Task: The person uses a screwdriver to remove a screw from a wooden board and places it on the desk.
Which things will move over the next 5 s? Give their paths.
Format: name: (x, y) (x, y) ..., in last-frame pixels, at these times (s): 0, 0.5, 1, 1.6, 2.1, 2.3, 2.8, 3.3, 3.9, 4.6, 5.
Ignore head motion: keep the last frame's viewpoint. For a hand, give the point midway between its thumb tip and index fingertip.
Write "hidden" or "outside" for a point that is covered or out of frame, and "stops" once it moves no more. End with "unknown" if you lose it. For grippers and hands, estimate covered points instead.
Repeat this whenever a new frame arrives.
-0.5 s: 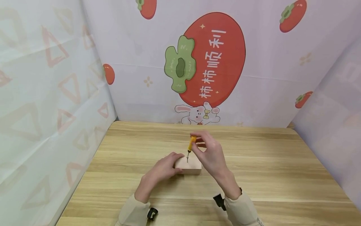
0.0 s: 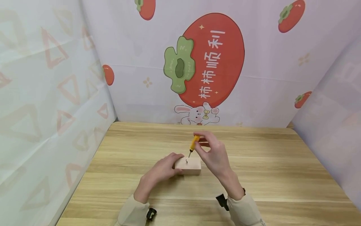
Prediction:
orange-handled screwdriver: (193, 146) (206, 145) (215, 149) (219, 160) (217, 168) stops
small metal screw: (187, 162) (187, 162) (187, 162) (188, 161) (188, 159) (188, 159) (187, 158) (187, 158) (179, 160) (172, 166) (171, 169)
left hand: (184, 165) (186, 159) (187, 162) (190, 162) (190, 161) (190, 161) (189, 161) (187, 159) (179, 163) (173, 168) (171, 173)
right hand: (195, 140) (207, 142) (215, 148) (218, 163) (217, 179) (219, 180) (217, 183) stops

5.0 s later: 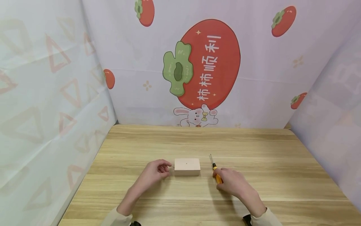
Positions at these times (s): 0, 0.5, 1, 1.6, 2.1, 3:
left hand: (170, 173) (166, 171) (166, 175) (167, 176) (166, 179) (168, 176)

